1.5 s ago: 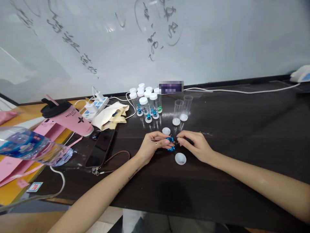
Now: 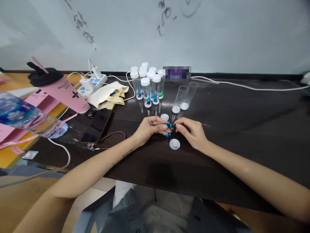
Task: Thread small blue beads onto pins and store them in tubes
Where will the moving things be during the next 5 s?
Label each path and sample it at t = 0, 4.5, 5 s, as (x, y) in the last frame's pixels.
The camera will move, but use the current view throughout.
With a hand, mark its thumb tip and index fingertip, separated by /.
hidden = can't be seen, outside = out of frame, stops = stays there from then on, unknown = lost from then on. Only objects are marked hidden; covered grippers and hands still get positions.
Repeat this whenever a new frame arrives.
right hand: (177, 125)/(175, 128) (200, 102)/(191, 104) (175, 129)/(175, 121)

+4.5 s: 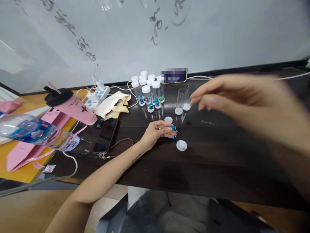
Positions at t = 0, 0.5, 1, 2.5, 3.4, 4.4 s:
right hand: (198, 104)/(191, 107) (179, 131)/(178, 123) (179, 130)/(178, 126) stops

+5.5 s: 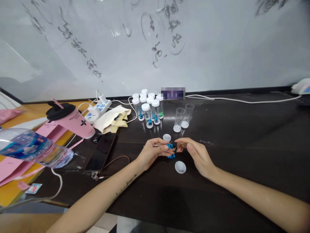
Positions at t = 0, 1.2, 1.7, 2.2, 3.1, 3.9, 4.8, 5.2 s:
small black bead: hidden (187, 141) (187, 141) (187, 141) hidden hidden (177, 148) (177, 148)

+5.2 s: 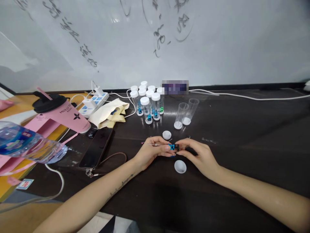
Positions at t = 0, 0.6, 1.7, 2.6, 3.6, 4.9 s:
right hand: (179, 151)/(176, 145) (180, 150)/(177, 144) (186, 148)/(176, 140) stops

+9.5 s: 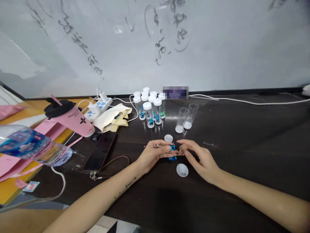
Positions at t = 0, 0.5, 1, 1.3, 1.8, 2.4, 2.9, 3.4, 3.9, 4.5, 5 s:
right hand: (185, 151)/(178, 142) (185, 152)/(177, 145) (185, 151)/(178, 143) (185, 151)/(178, 143) (185, 151)/(178, 142) (180, 154)/(178, 150) (180, 153)/(179, 151) (180, 153)/(179, 152) (180, 153)/(179, 153) (183, 151)/(178, 148) (180, 153)/(178, 151)

